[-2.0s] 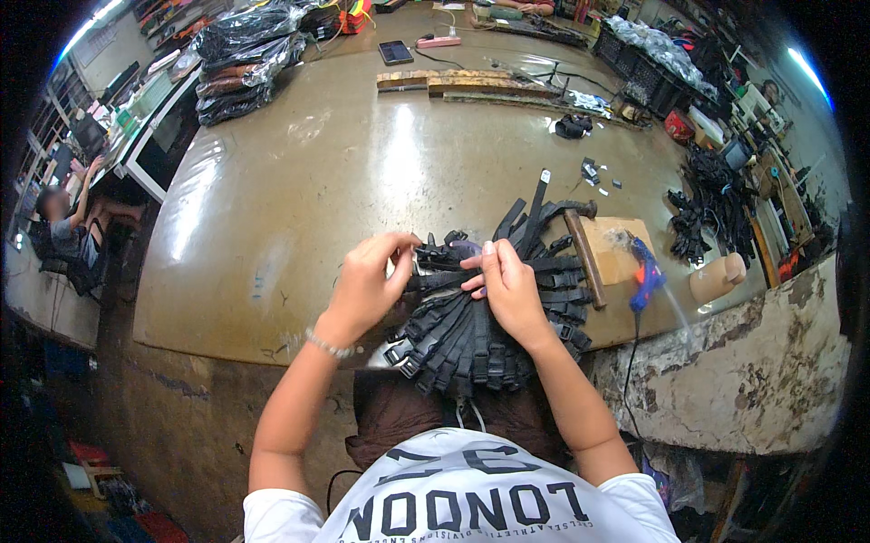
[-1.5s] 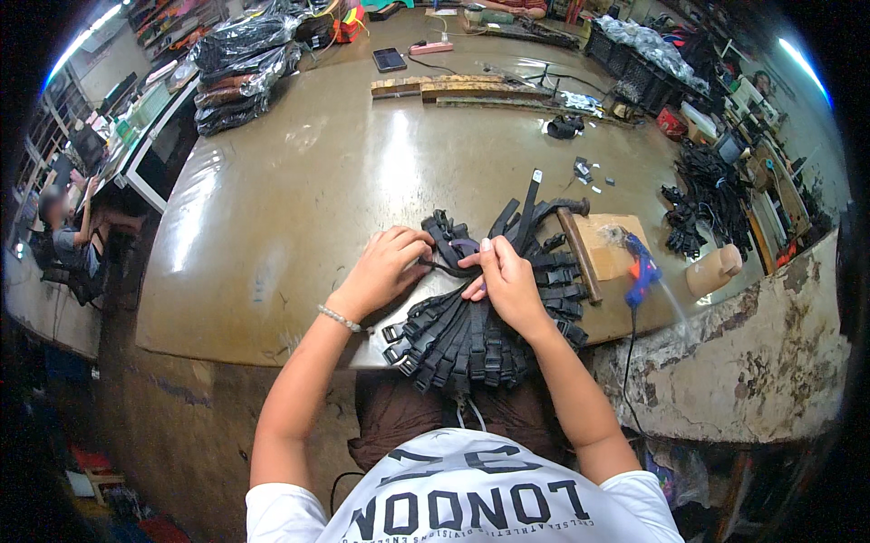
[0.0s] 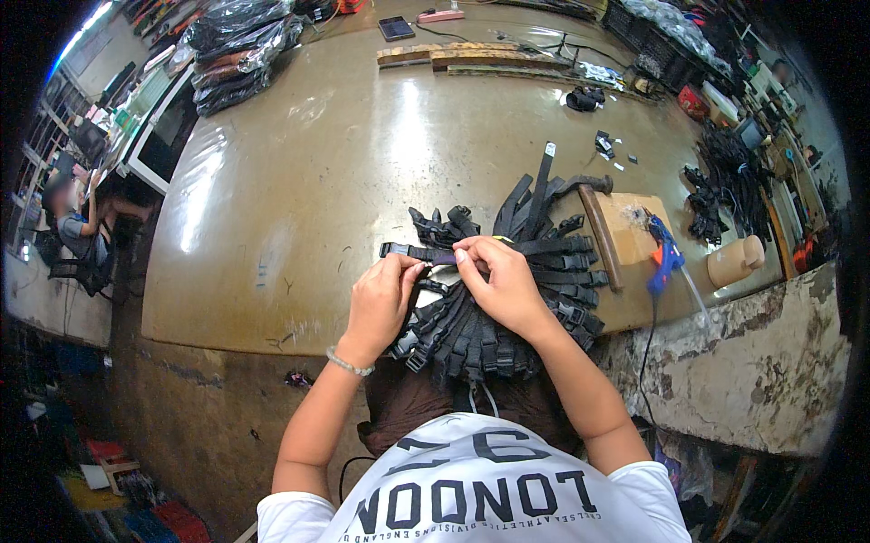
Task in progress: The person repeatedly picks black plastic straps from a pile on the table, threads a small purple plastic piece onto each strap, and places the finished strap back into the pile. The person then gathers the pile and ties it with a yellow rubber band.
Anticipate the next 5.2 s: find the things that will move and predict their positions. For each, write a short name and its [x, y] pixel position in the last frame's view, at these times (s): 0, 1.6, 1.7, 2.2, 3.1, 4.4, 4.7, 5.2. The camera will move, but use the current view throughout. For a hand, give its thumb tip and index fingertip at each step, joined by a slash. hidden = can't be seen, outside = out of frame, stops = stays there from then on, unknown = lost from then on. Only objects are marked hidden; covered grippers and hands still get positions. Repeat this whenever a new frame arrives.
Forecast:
small purple thread snips: [446, 255] [444, 278] [443, 278] [464, 237] [440, 254] [443, 268] [439, 268] [451, 233]
left hand: [419, 268]/[407, 269] [443, 306]/[423, 272] [441, 306]/[422, 270] [398, 266]/[398, 244] [420, 254]/[409, 253] [416, 276]/[415, 251] [417, 277]/[412, 241] [419, 263]/[426, 246]
right hand: [460, 257]/[469, 264] [456, 270]/[466, 277] [453, 271]/[465, 277] [477, 234]/[471, 250] [451, 254]/[458, 260] [447, 264]/[457, 266] [446, 266]/[457, 267] [465, 231]/[467, 242]

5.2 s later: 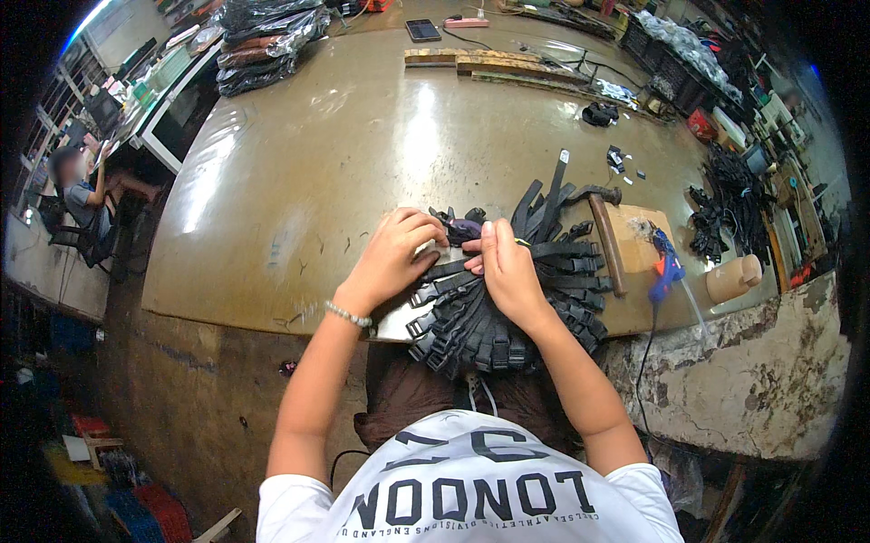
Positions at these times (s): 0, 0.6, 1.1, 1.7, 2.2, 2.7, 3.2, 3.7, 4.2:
small purple thread snips: [468, 228] [480, 220] [469, 233] [457, 240] [476, 226] [603, 232] [476, 247] [462, 263] [457, 264]
left hand: [433, 254]/[442, 238] [445, 247]/[447, 231] [444, 245]/[439, 237] [440, 242]/[433, 232] [384, 201]/[368, 214] [437, 282]/[432, 271] [455, 269]/[441, 270] [444, 261]/[435, 264] [440, 257]/[430, 260]
right hand: [482, 226]/[481, 239] [498, 218]/[488, 236] [479, 231]/[479, 248] [468, 236]/[478, 247] [494, 217]/[479, 235] [610, 238]/[592, 249] [490, 248]/[488, 264] [473, 263]/[479, 264] [468, 263]/[479, 267]

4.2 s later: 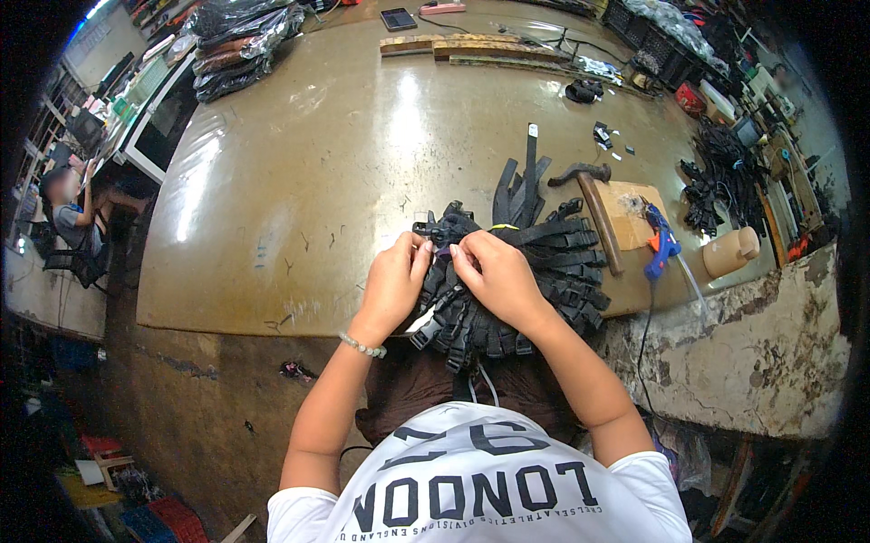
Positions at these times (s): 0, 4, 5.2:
bundle of black buckle straps tied with a yellow band: [500, 269] [504, 268] [498, 250]
small purple thread snips: [444, 252] [567, 183] [541, 156]
left hand: [427, 246]/[417, 250] [200, 405]/[162, 359] [505, 204]/[465, 216]
right hand: [456, 250]/[467, 253] [581, 200]/[554, 207] [554, 165]/[529, 159]

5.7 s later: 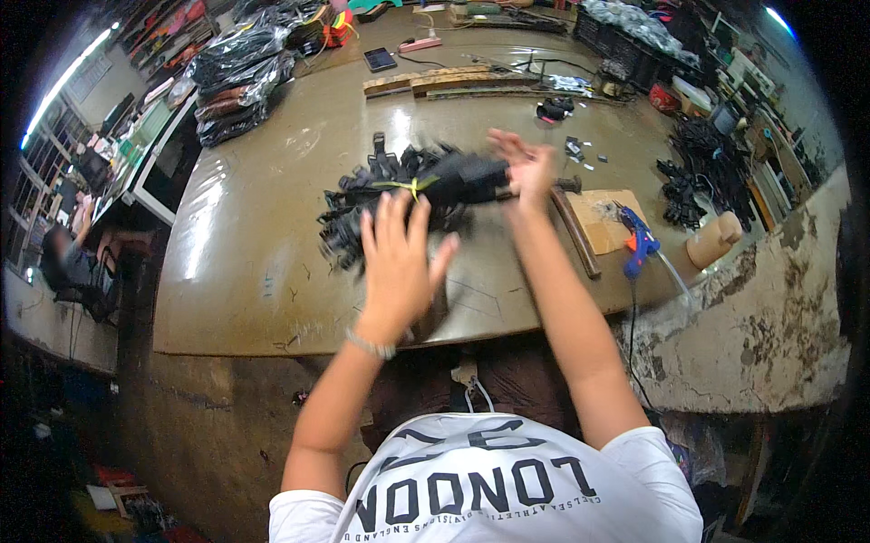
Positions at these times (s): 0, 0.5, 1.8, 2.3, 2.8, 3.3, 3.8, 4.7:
small purple thread snips: [518, 166] [575, 195] [429, 233] [436, 222] [430, 232] [424, 247] stops
left hand: [448, 242]/[425, 209] [393, 307]/[388, 288] [374, 265]/[369, 254] [382, 282]/[381, 267] [431, 260]/[420, 256] [406, 262]/[406, 266] [398, 260]/[399, 268] [399, 266]/[398, 263]
right hand: [554, 143]/[526, 140] [580, 192]/[588, 209] [442, 229]/[443, 240] [448, 226]/[454, 235] [445, 225]/[444, 237] [435, 245]/[440, 248] stops

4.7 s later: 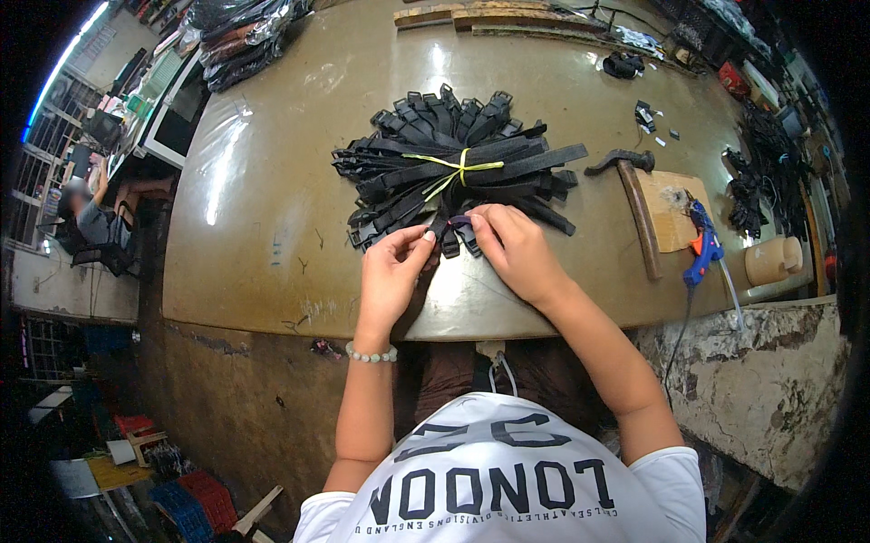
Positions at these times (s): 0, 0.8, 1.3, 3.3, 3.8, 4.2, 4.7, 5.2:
bundle of black buckle straps tied with a yellow band: [451, 166] [452, 166] [452, 165] [435, 173] [431, 177] [436, 177] stops
small purple thread snips: [459, 220] [483, 190] [467, 225] [482, 215] [427, 206] [425, 211] [432, 217] [446, 204]
left hand: [431, 235]/[430, 229] [450, 228]/[441, 209] [445, 237]/[439, 229] [393, 200]/[379, 184] [405, 222]/[389, 191] [405, 218]/[391, 191] [382, 210]/[364, 184] [435, 232]/[424, 222]
right hand: [475, 222]/[482, 223] [501, 193]/[503, 212] [483, 228]/[486, 224] [500, 185]/[473, 202] [440, 203]/[436, 215] [437, 208]/[445, 219] [438, 210]/[447, 219] [452, 187]/[450, 203]

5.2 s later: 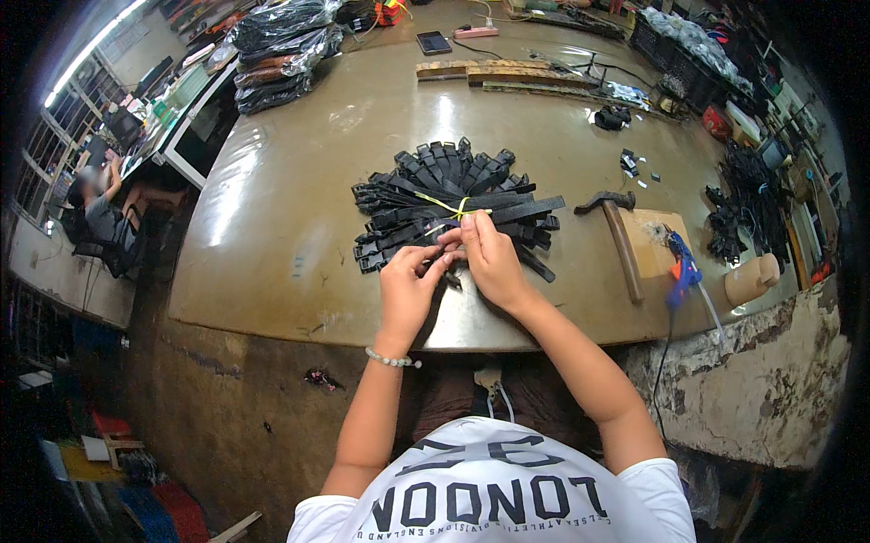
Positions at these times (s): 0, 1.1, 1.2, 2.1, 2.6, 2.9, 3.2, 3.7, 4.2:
small purple thread snips: [457, 233] [444, 245] [460, 237] [467, 260] [466, 258] [460, 239] [457, 242] [440, 252] [451, 249]
left hand: [445, 259]/[435, 251] [424, 275]/[430, 289] [475, 327]/[450, 333] [478, 307]/[472, 281] [467, 303]/[464, 285] [441, 264]/[432, 251] [434, 263]/[430, 258] [422, 258]/[414, 260] [422, 277]/[416, 284]
right hand: [463, 219]/[460, 234] [458, 238]/[454, 240] [489, 230]/[481, 243] [475, 258]/[479, 260] [466, 263]/[477, 265] [476, 240]/[466, 255] [472, 240]/[473, 254] [453, 257]/[461, 259] [463, 248]/[466, 254]

